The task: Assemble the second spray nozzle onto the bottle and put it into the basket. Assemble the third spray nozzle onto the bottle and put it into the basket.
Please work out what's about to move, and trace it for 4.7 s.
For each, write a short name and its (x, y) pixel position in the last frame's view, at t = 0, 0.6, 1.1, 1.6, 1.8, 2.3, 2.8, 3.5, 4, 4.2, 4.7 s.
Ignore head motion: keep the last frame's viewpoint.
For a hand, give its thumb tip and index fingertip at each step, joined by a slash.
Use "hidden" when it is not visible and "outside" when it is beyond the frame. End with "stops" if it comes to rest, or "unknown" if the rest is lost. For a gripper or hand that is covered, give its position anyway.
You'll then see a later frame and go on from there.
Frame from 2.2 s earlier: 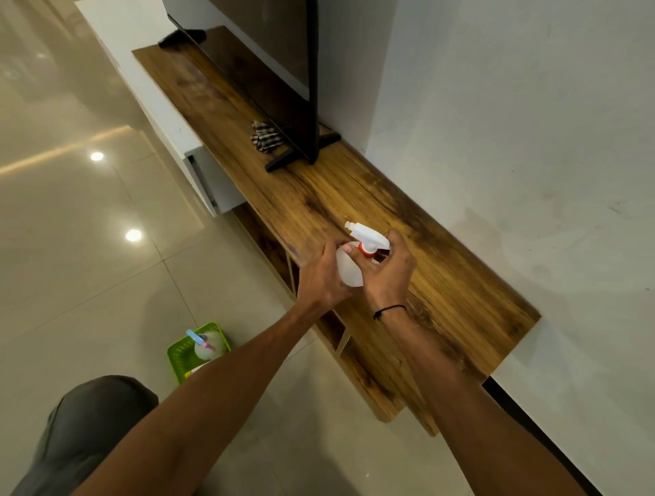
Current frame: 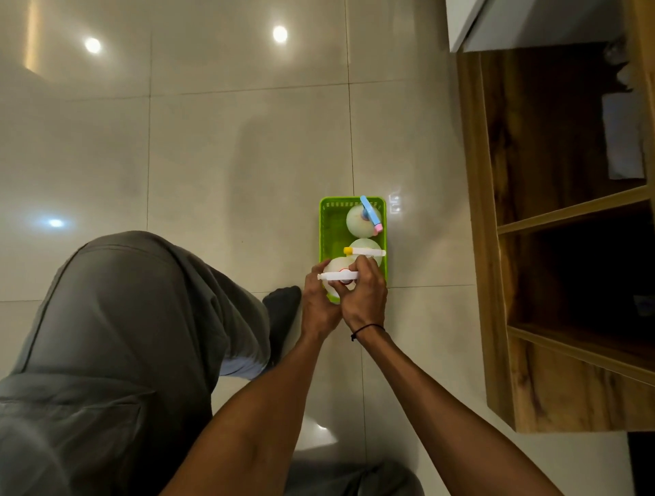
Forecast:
spray bottle with white nozzle and red collar: (339, 276) (337, 278) (344, 267) (355, 236) (359, 218) (367, 198) (374, 194) (382, 174) (374, 124) (367, 93) (337, 28)
green plastic basket: (351, 243) (351, 243) (351, 243) (351, 243) (351, 243) (351, 243) (351, 243) (403, 133) (418, 69) (418, 34) outside
spray bottle with yellow-tipped white nozzle: (364, 252) (364, 252) (364, 252) (364, 252) (364, 252) (364, 252) (364, 252) (419, 128) (437, 56) (440, 19) outside
spray bottle with blue and pink nozzle: (363, 220) (363, 220) (363, 220) (363, 220) (363, 220) (363, 220) (363, 220) (413, 112) (447, 40) (459, 0) outside
left hand: (355, 285)/(331, 264) (338, 288)/(325, 264) (338, 279)/(327, 263) (344, 251)/(337, 233) (350, 234)/(344, 218) (362, 205)/(353, 198) (365, 210)/(360, 202) (371, 188)/(366, 171) (345, 134)/(356, 115) (330, 97)/(348, 76) (302, 5)/outside
right hand: (331, 278)/(349, 273) (334, 288)/(344, 278) (342, 277)/(353, 263) (356, 241)/(365, 232) (360, 225)/(369, 218) (368, 202)/(379, 197) (377, 196)/(386, 181) (385, 178)/(391, 167) (430, 114)/(445, 107) (441, 71)/(474, 70) (431, 15)/(448, 4)

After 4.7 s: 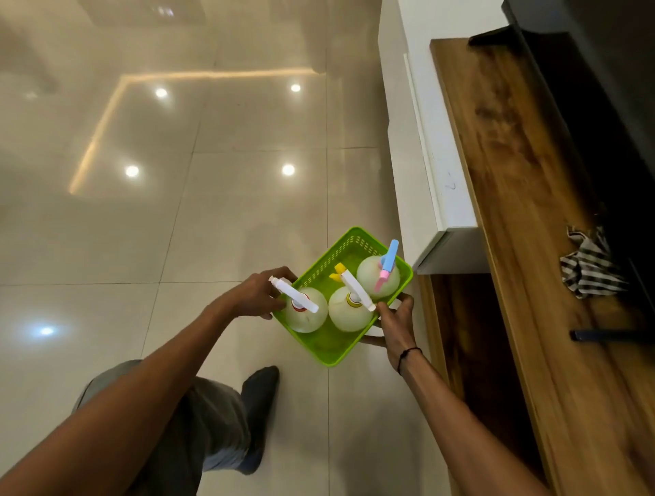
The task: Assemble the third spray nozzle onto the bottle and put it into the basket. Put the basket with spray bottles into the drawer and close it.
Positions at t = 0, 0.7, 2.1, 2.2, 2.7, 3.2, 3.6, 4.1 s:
spray bottle with white nozzle and red collar: (304, 309) (318, 326) (328, 311) stops
green plastic basket: (342, 297) (342, 310) (356, 316) stops
white drawer: (414, 169) (414, 169) (414, 169) (414, 169) (414, 169) (414, 169) (414, 169) (354, 171)
spray bottle with yellow-tipped white nozzle: (351, 306) (353, 317) (354, 327) stops
spray bottle with blue and pink nozzle: (379, 275) (363, 283) (384, 313) stops
left hand: (276, 302)/(294, 286) (295, 303)/(309, 296) (362, 265)/(364, 268) (367, 264)/(368, 268) (403, 225)/(398, 236) (383, 215)/(378, 223) (331, 217)/(323, 224) (285, 218)/(289, 228)
right hand: (375, 305)/(388, 292) (366, 303)/(372, 291) (405, 334)/(415, 325) (410, 330)/(418, 320) (416, 261)/(440, 237) (384, 257)/(389, 239) (337, 264)/(327, 243) (303, 265)/(292, 243)

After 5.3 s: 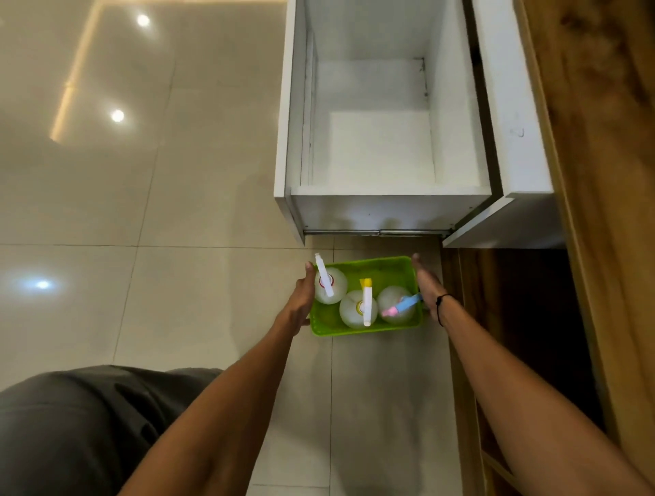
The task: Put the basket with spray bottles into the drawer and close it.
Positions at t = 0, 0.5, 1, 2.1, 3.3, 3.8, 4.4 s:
spray bottle with white nozzle and red collar: (329, 284) (313, 273) (316, 67) (342, 150) (371, 148) stops
green plastic basket: (365, 297) (377, 297) (405, 83) (377, 156) (459, 159) stops
white drawer: (381, 118) (381, 118) (381, 118) (381, 118) (407, 92) (440, 95) (468, 92)
spray bottle with yellow-tipped white nozzle: (359, 308) (362, 307) (380, 124) (370, 172) (404, 167) (404, 167) hidden
spray bottle with blue and pink nozzle: (396, 304) (433, 312) (483, 102) (409, 167) (447, 165) (447, 165) hidden
left hand: (307, 259)/(330, 279) (265, 232)/(303, 259) outside/(301, 73) (315, 100)/(326, 139) (316, 119)/(317, 156) (389, 136)/(384, 164) (460, 144)/(449, 169)
right hand: (415, 252)/(404, 274) (473, 227)/(429, 258) outside/(505, 53) (421, 100)/(428, 132) (318, 205)/(320, 213) (392, 211)/(385, 214) (437, 215)/(419, 193)

